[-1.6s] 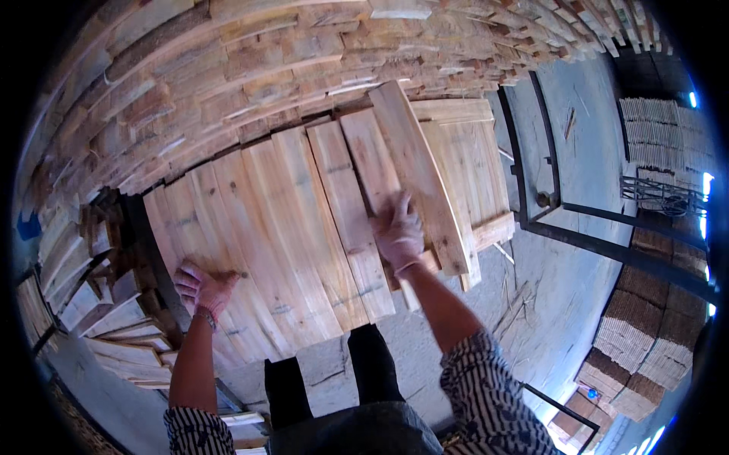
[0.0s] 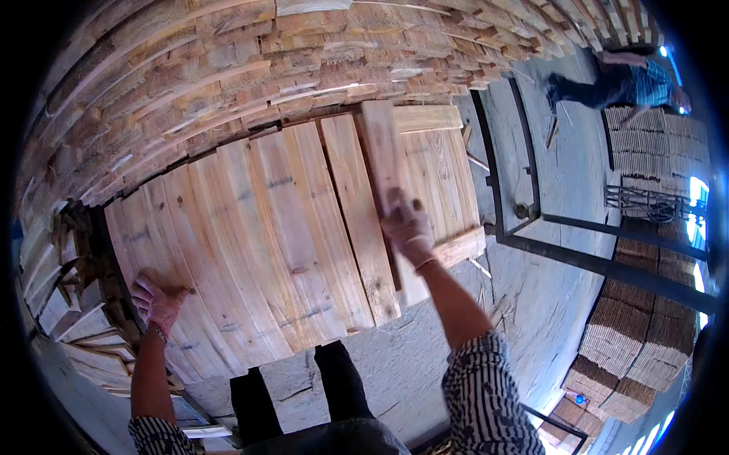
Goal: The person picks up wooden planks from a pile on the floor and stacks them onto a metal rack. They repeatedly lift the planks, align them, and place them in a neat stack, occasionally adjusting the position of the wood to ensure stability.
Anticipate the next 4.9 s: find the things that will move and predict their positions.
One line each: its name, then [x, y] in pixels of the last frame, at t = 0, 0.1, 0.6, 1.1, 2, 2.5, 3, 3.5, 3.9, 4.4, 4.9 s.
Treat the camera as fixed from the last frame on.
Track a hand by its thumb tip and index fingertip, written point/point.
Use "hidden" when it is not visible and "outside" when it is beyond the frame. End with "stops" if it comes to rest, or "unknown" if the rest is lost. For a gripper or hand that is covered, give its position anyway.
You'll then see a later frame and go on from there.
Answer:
pale yellow planks: hidden hidden hidden outside outside outside outside [335, 344] [320, 295] [471, 244] [476, 171]
long light tan plank: hidden hidden hidden outside outside outside outside [287, 330] [269, 306] [277, 287] [297, 254]
left hand: [184, 294]/[138, 276] [179, 297]/[134, 279] [186, 293]/[152, 276] [282, 379]/[258, 364] [229, 449]/outside outside/[229, 451] [244, 439]/[228, 409] [251, 303]/[265, 290] [254, 289]/[265, 283] [288, 271]/[225, 269] [295, 265]/[241, 259]
right hand: [387, 227]/[403, 192] [377, 220]/[393, 187] [393, 211]/[403, 187] [298, 401]/[282, 384] [202, 431]/[192, 413] outside/[221, 443] outside/[245, 425] [291, 338]/[306, 279] [279, 307]/[312, 265] [405, 300]/[427, 256] [427, 217]/[444, 189]

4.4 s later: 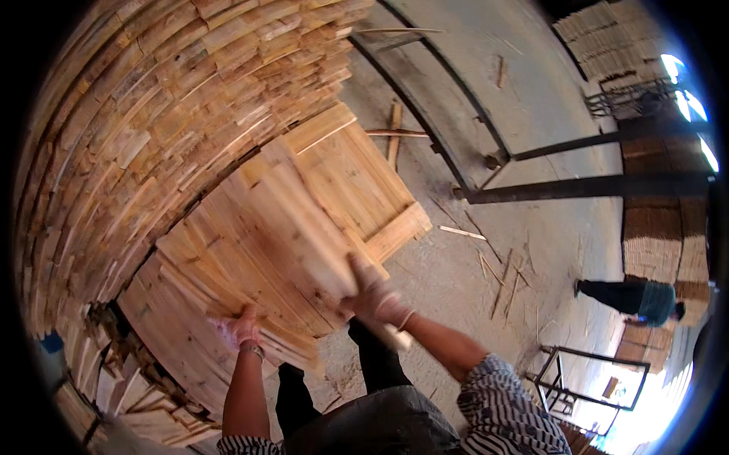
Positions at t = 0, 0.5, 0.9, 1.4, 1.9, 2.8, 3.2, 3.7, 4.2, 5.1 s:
pale yellow planks: [325, 245] [338, 169] [348, 155] [374, 152] [344, 175] stops
long light tan plank: [228, 318] [235, 294] [231, 297] [240, 292] [227, 325] [172, 315] [162, 273] [168, 263] [165, 266] [162, 258]
short plank with dark cross mark: hidden hidden hidden hidden [230, 311] [317, 243] [299, 243] [298, 170] [276, 158] [273, 162]
left hand: [253, 303]/[209, 315] [257, 296]/[214, 304] [254, 303]/[211, 310] [255, 298]/[213, 302] [250, 321]/[232, 318] [192, 320]/[168, 294] [171, 266]/[169, 254] [171, 283]/[159, 253] [175, 282]/[156, 253] [259, 388]/[253, 383]
right hand: [341, 301]/[353, 254] [347, 218]/[356, 185] [364, 209]/[371, 180] [378, 189]/[382, 165] [261, 350]/[249, 321] [337, 266]/[314, 230] [335, 265]/[315, 228] [319, 164]/[291, 150] [271, 204]/[250, 186] [377, 301]/[368, 302]

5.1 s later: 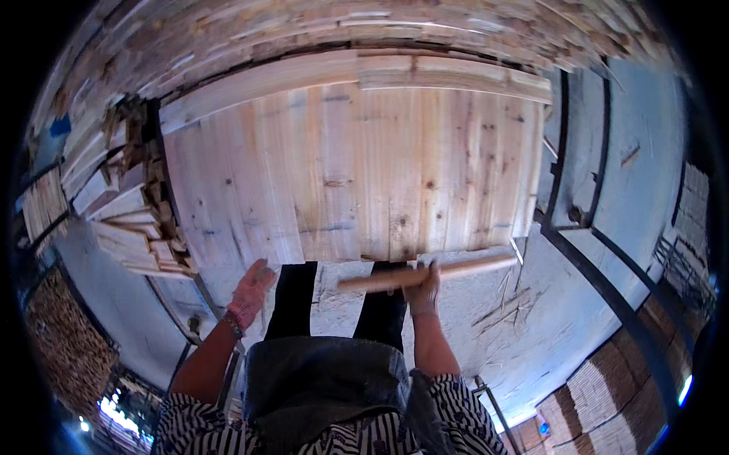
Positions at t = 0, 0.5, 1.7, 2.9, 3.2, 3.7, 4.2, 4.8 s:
short pale plank: [427, 274] [435, 285] [267, 171] [336, 156] [338, 153] [363, 156] [412, 182] [439, 211]
narrow brown plank: hidden hidden [143, 274] [290, 274] [273, 274] [252, 241] [273, 234] [272, 232]
left hand: [274, 272]/[267, 260] [237, 276]/[240, 277] [168, 286]/[173, 281] [285, 276]/[280, 268] [251, 264]/[258, 261] [282, 252]/[261, 219] [295, 247]/[278, 220] [303, 240]/[283, 212]
right hand: [439, 261]/[427, 254] [453, 266]/[435, 268] [298, 204]/[298, 151] [357, 186]/[370, 139] [364, 184]/[374, 138] [386, 188]/[393, 139] [443, 216]/[443, 171] [457, 223]/[450, 183]

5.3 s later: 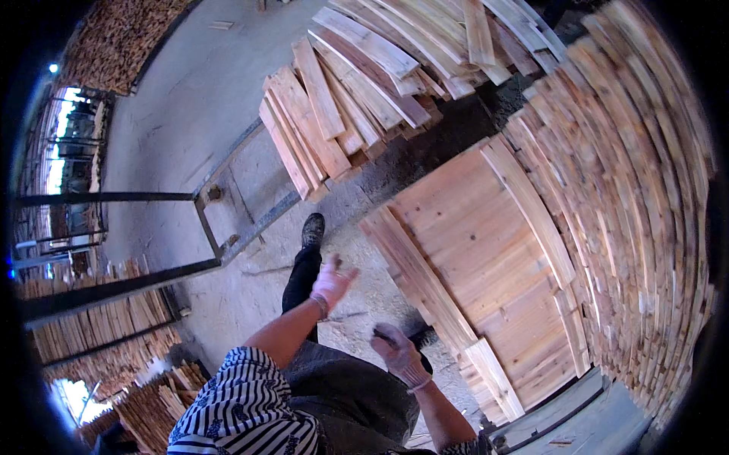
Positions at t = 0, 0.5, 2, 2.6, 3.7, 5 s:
whitish plank: [285, 148] [280, 142] [259, 145] [224, 170] [525, 345] [454, 197]
long orange plank: hidden hidden [281, 162] [246, 190] [518, 352] [529, 342]
left hand: [360, 273]/[340, 255] [284, 152]/[293, 161] [267, 155]/[280, 160] [230, 200]/[239, 213] [491, 358]/[491, 359] [437, 209]/[444, 179]
right hand: [375, 340]/[381, 327] [358, 177]/[377, 187] [300, 143]/[321, 131] [282, 191]/[297, 191] [513, 385]/[522, 387] [459, 235]/[486, 237]

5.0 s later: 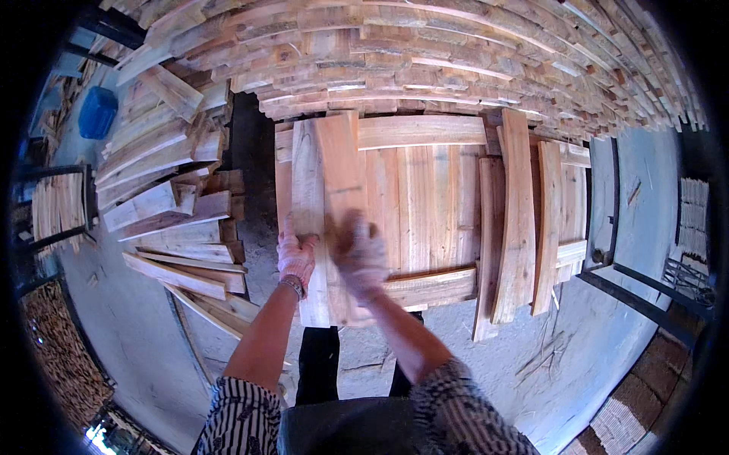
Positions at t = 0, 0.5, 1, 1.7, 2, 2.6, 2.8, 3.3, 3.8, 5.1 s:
whitish plank: [308, 222] [288, 224] [293, 211] stops
cream knotted plank: [337, 233] [321, 208] stops
orange plank with grey mark: [347, 205] [354, 215] [392, 217] stops
long orange plank: [516, 216] [516, 216] [516, 216] [514, 195] [503, 221] [407, 225] [349, 227] [357, 224] stops
yellowish plank: hidden hidden hidden hidden [545, 181] [545, 181] [545, 181] [545, 181] [529, 199] [425, 212]
pinkish brown plank: [490, 248] [490, 248] [490, 248] [490, 248] [490, 248] [490, 248] [490, 248] [511, 250] [517, 224] [551, 226]
left hand: [315, 239]/[291, 213] [303, 250]/[279, 229] [318, 241]/[280, 213] [333, 252]/[281, 216] [335, 250]/[285, 216] [332, 242]/[291, 216] [320, 244]/[287, 216] [318, 249]/[282, 213] stops
right hand: [346, 242]/[366, 214] [340, 248]/[358, 222] [448, 223]/[488, 196] [507, 235]/[534, 209] [489, 249]/[514, 220] [391, 270]/[403, 234] [433, 258]/[462, 232] [509, 256]/[522, 235] [499, 228]/[526, 203] [529, 235]/[559, 210]

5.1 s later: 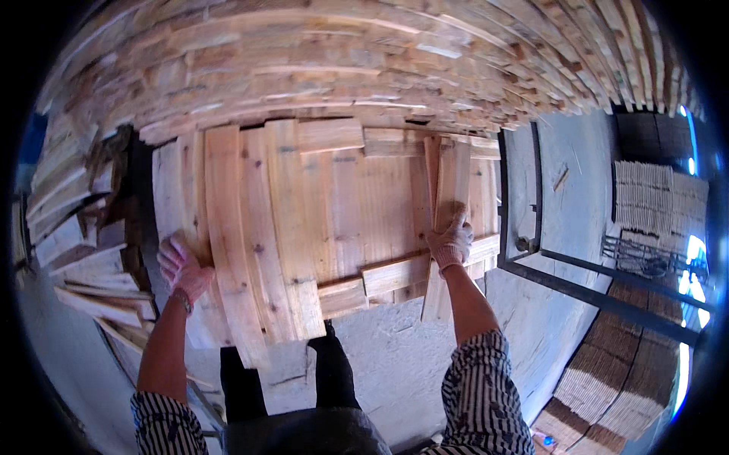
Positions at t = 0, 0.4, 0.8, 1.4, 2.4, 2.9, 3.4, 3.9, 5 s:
pinkish brown plank: [450, 222] [322, 233] [322, 229] [322, 229] hidden hidden hidden hidden hidden
narrow orange plank: [432, 188] [432, 188] [445, 218] [354, 221] hidden hidden hidden hidden hidden
tan plank with dark end: hidden hidden hidden hidden [149, 342] [164, 412] [185, 409] stops
short cream plank: hidden hidden hidden hidden [132, 362] [117, 366] [117, 366] [114, 361] [124, 414]
bunch of tan planks: hidden hidden hidden hidden [136, 339] [136, 339] [136, 339] [133, 338] [131, 382]
left hand: [205, 272]/[169, 238] [208, 274]/[171, 239] [202, 277]/[163, 244] [210, 274]/[171, 242] [155, 370]/[155, 366] [163, 419]/[166, 412] [177, 397]/[180, 404] [141, 352]/[151, 341] [162, 414]/[167, 395]
right hand: [423, 234]/[457, 204] [317, 242]/[347, 204] [425, 225]/[451, 198] [342, 239]/[361, 204] [170, 379]/[147, 340] [152, 396]/[149, 379] [168, 321]/[179, 314] [159, 345]/[183, 337] [176, 408]/[179, 368]

